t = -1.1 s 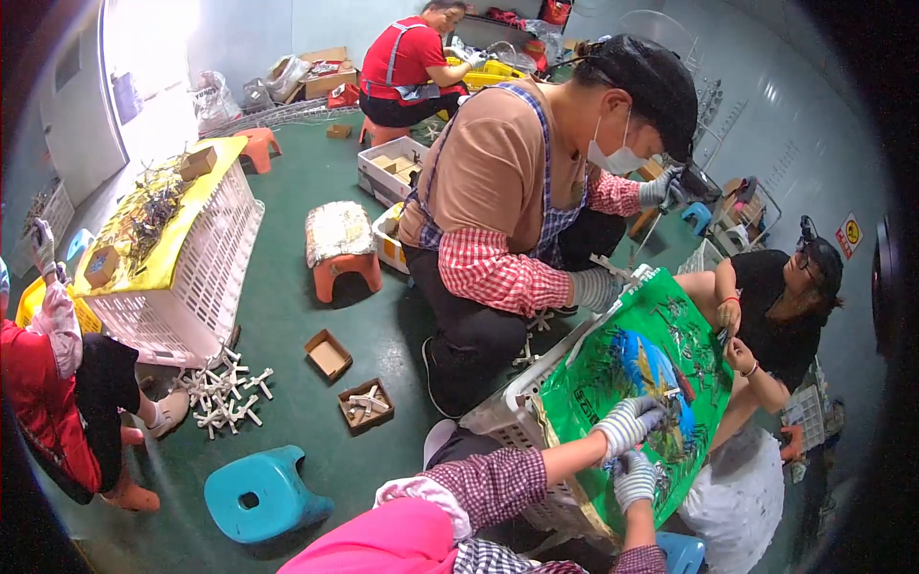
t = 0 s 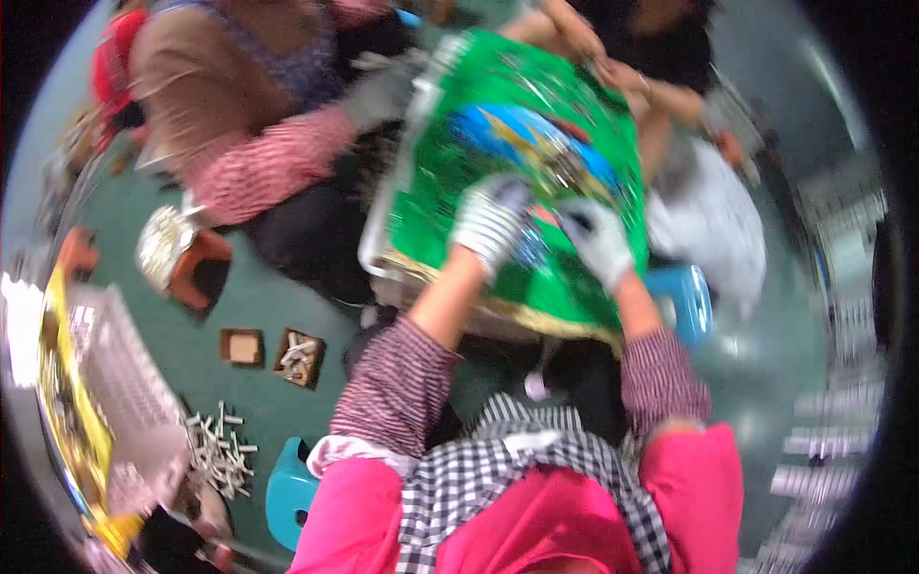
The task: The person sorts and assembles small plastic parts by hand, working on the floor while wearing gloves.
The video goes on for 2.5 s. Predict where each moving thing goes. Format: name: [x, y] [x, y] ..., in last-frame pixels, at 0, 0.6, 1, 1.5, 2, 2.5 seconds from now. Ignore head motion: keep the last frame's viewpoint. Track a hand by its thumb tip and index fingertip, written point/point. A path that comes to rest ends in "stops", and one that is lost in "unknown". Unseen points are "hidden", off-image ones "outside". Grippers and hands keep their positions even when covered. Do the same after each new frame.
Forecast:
left hand: [527, 187]/[535, 191] [566, 216]/[570, 218] [567, 212]/[571, 213] [564, 197]/[571, 194] [560, 194]/[567, 187] [562, 213]/[570, 195]

